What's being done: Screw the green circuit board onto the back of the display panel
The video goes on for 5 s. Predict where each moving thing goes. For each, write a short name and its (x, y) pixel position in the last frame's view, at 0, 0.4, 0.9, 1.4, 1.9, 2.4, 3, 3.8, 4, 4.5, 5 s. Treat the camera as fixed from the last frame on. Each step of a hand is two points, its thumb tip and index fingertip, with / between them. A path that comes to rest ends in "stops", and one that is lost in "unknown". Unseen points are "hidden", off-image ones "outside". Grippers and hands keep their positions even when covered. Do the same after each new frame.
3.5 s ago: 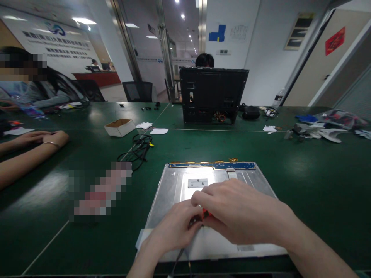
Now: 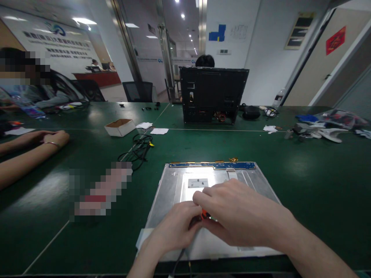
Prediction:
right hand: (205, 221)/(204, 213) (206, 215)/(205, 212) (204, 215)/(205, 210) (205, 215)/(205, 211) (205, 217)/(204, 211) (209, 214)/(206, 212) (209, 216)/(205, 215) (204, 216)/(206, 213) stops

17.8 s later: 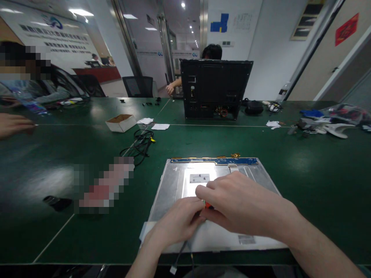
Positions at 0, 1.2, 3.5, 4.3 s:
orange and black screwdriver: (209, 206) (208, 204) (368, 243) (253, 157)
left hand: (203, 217)/(206, 218) (200, 217)/(204, 220) (202, 179)/(204, 180) (228, 182)/(231, 185)
right hand: (207, 209)/(208, 206) (206, 204)/(206, 202) (332, 223)/(327, 188) (258, 148)/(258, 152)

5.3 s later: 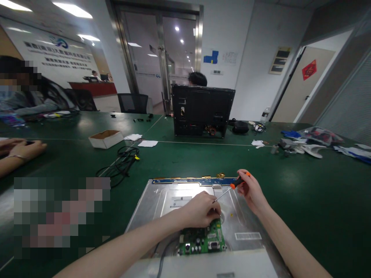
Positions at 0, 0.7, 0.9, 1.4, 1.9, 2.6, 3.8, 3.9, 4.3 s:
orange and black screwdriver: (234, 185) (237, 188) (238, 199) (235, 199) (234, 199) (232, 199) (228, 196) stops
right hand: (239, 172)/(239, 174) (250, 181)/(243, 181) (244, 193)/(239, 192) (237, 192)/(234, 185) (235, 192)/(233, 184) (232, 196)/(232, 178) (228, 199)/(228, 179) stops

